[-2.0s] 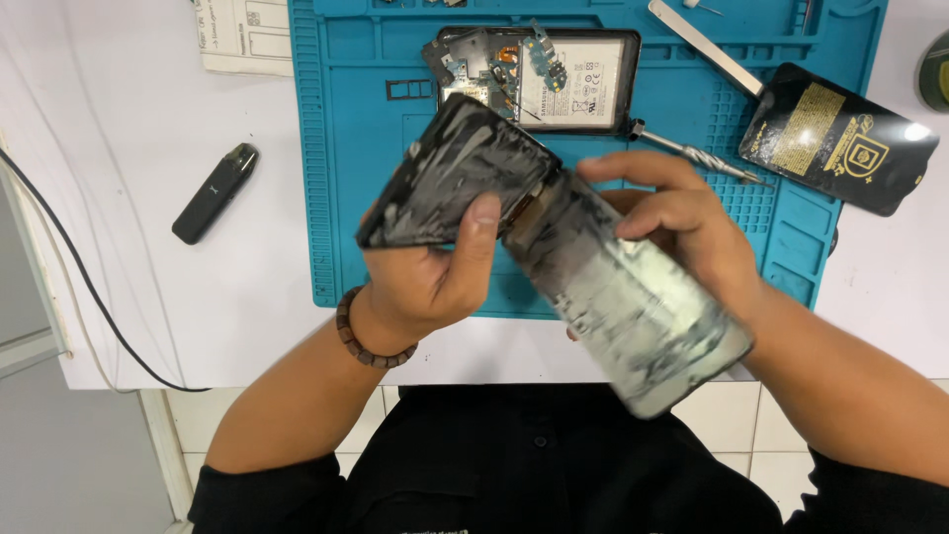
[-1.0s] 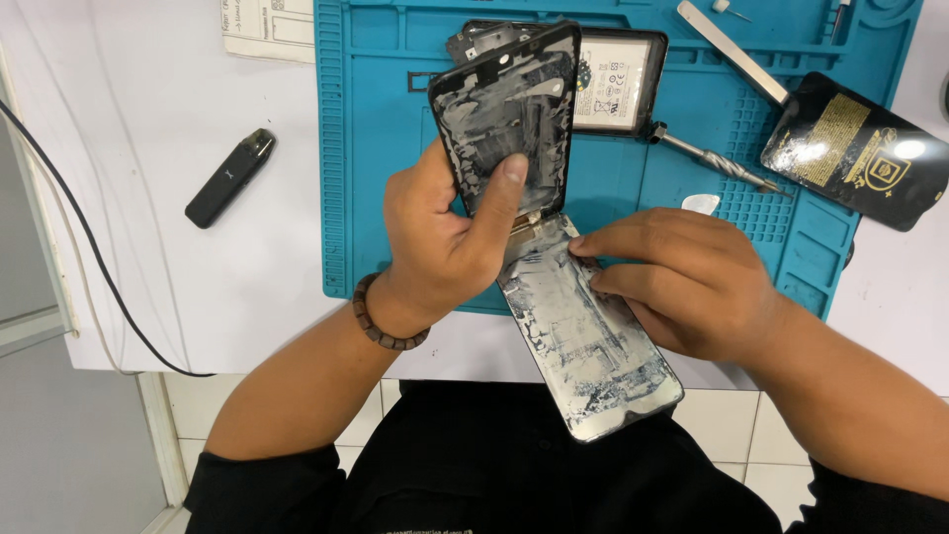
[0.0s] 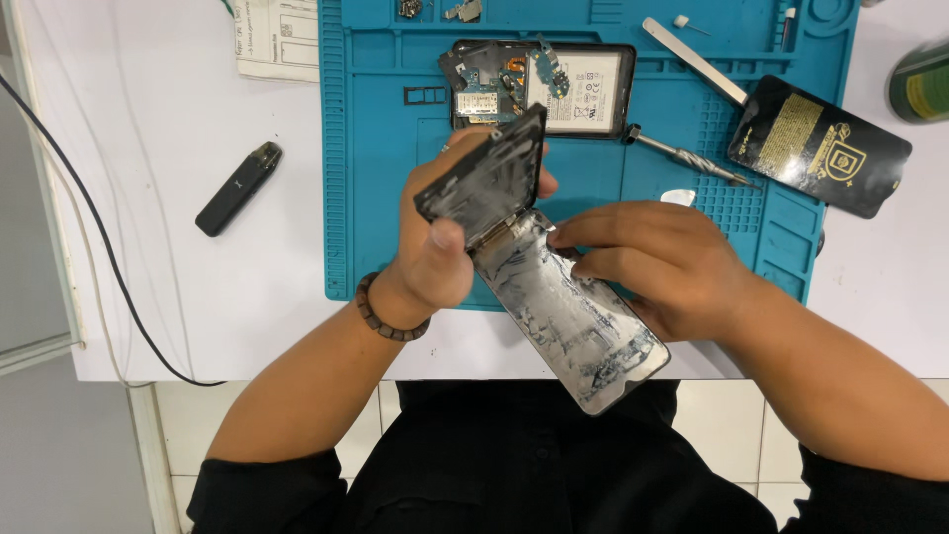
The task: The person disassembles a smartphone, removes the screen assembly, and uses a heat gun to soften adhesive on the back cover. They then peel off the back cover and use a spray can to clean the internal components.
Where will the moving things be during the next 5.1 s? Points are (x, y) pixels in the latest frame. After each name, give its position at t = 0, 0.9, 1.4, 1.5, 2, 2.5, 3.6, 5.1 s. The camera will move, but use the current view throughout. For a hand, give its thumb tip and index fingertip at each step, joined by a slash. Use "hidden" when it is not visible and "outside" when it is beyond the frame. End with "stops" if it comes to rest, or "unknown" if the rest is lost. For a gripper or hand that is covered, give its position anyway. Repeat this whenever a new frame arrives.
black phone midframe: (486, 175) (498, 215) (500, 213) (507, 213) (516, 200) (520, 177) (551, 194) (525, 160)
silver-backed phone screen panel: (569, 311) (549, 312) (569, 292) (571, 294) (542, 294) (527, 278) (550, 322) (544, 289)
left hand: (447, 237)/(538, 186) (451, 307)/(537, 205) (458, 294)/(541, 203) (465, 292)/(545, 204) (473, 272)/(548, 205) (480, 236)/(547, 190) (505, 247)/(571, 194) (484, 211)/(554, 193)
right hand: (601, 286)/(580, 280) (605, 245)/(582, 226) (578, 265)/(563, 238) (575, 270)/(570, 236) (528, 356)/(576, 328) (531, 371)/(564, 318) (545, 319)/(564, 307) (578, 290)/(603, 289)

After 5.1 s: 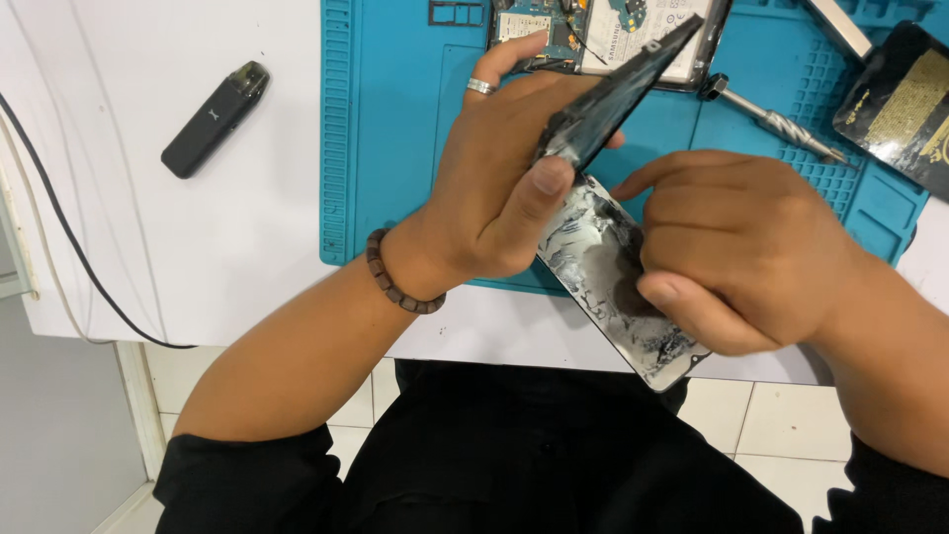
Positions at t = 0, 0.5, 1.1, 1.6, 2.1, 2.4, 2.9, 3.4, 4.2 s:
black phone midframe: (611, 104) (572, 169) (735, 257) (703, 305) (690, 299) (683, 290) (666, 281) (634, 268) (640, 222)
silver-backed phone screen panel: (615, 285) (623, 290) (613, 292) hidden hidden hidden hidden hidden (681, 312)
left hand: (560, 175)/(628, 154) (513, 271)/(632, 142) (561, 206)/(561, 77) (624, 262)/(633, 195) (592, 176)/(578, 180) (581, 190)/(565, 182) (560, 182)/(550, 185) (578, 162)/(566, 166) (587, 139)/(570, 146)
right hand: (650, 285)/(669, 281) (597, 219)/(577, 186) (692, 168)/(708, 106) (714, 170)/(691, 155) (714, 173)/(693, 158) (697, 172)/(693, 153) (687, 169)/(668, 149) (658, 159)/(657, 138) (660, 145)/(638, 128)

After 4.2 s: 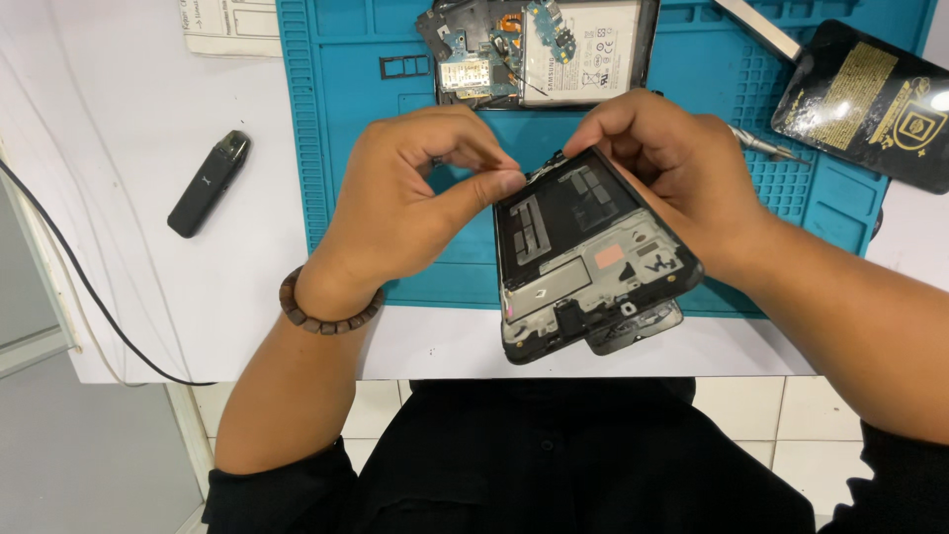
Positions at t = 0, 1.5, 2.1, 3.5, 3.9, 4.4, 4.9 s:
black phone midframe: (586, 245) (616, 145) (655, 75) (637, 149) (612, 138) (570, 177) (610, 163)
silver-backed phone screen panel: (630, 326) (581, 254) (595, 241) (569, 258) (550, 237) (534, 261) (531, 238)
left hand: (522, 178)/(508, 186) (531, 174)/(529, 175) (561, 203)/(546, 195) (505, 161)/(518, 166) (520, 160)/(516, 150) (510, 172)/(521, 172) (527, 161)/(529, 159)
right hand: (592, 175)/(577, 158) (617, 127)/(628, 104) (619, 115)/(613, 100) (621, 140)/(639, 113) (620, 127)/(624, 115) (610, 189)/(607, 135) (598, 166)/(574, 143)

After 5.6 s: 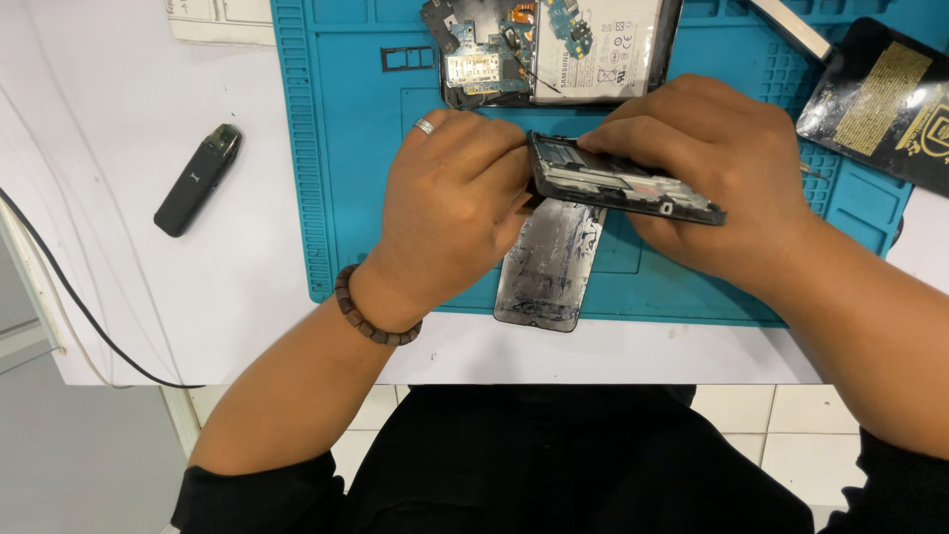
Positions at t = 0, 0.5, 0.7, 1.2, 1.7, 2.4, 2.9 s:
black phone midframe: (620, 178) (629, 169) (638, 155) (638, 152) (643, 150) (673, 74) (618, 85)
silver-backed phone screen panel: (552, 255) (549, 245) (544, 241) (548, 244) (546, 244) (591, 293) (629, 317)
left hand: (520, 171)/(521, 192) (526, 165)/(530, 171) (540, 152)/(537, 153) (525, 164)/(536, 162) (534, 156)/(539, 155) (522, 174)/(549, 129) (529, 177)/(555, 146)
right hand: (621, 175)/(588, 151) (610, 172)/(592, 150) (598, 159)/(602, 149) (589, 153)/(602, 145) (593, 154)/(607, 141) (612, 171)/(624, 142) (609, 179)/(640, 98)

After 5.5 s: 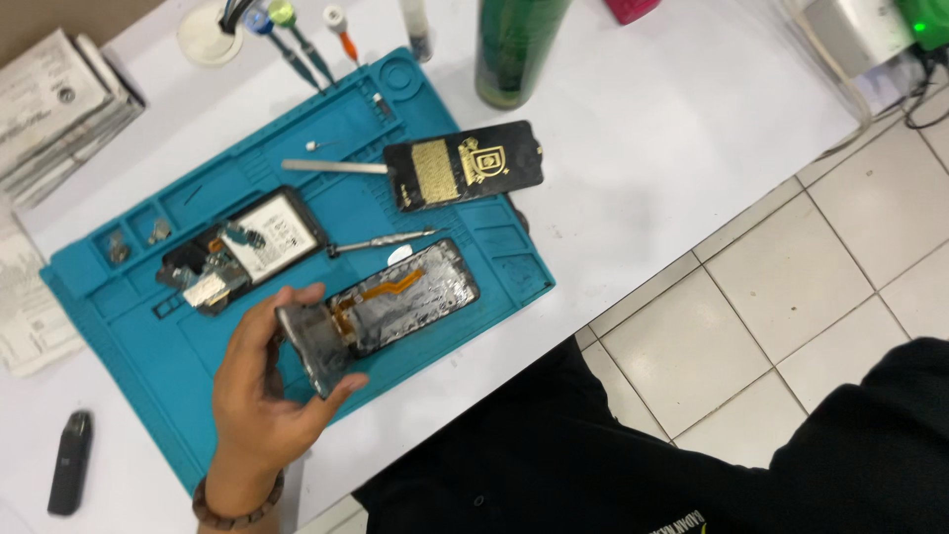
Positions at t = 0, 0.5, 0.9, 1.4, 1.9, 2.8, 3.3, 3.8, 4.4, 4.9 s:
silver-backed phone screen panel: (314, 347) (327, 345) (321, 351) (326, 359) (324, 365) (333, 366) stops
black and teal heat gun: hidden hidden (590, 266) (473, 274) (468, 276) stops
left hand: (361, 387)/(283, 297) (372, 390)/(304, 300) (360, 393)/(293, 309) (360, 399)/(301, 312) (365, 402)/(305, 320) stops

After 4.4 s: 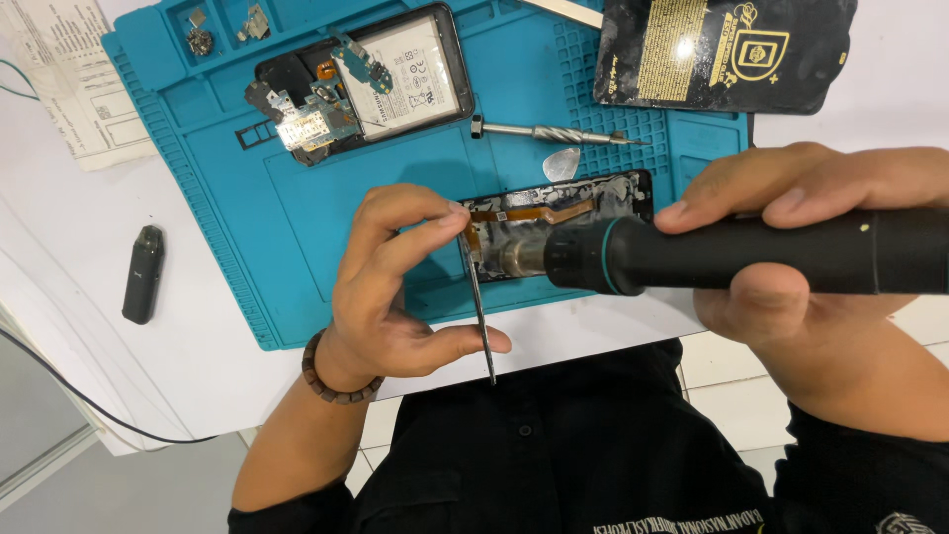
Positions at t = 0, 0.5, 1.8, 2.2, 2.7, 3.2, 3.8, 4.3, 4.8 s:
right hand: (756, 284)/(788, 213) (743, 274)/(796, 212) (729, 271)/(781, 212) (716, 269)/(768, 209) (723, 287)/(778, 209) (716, 291)/(774, 211) (734, 287)/(788, 220) (730, 281)/(781, 215) (720, 281)/(771, 214)

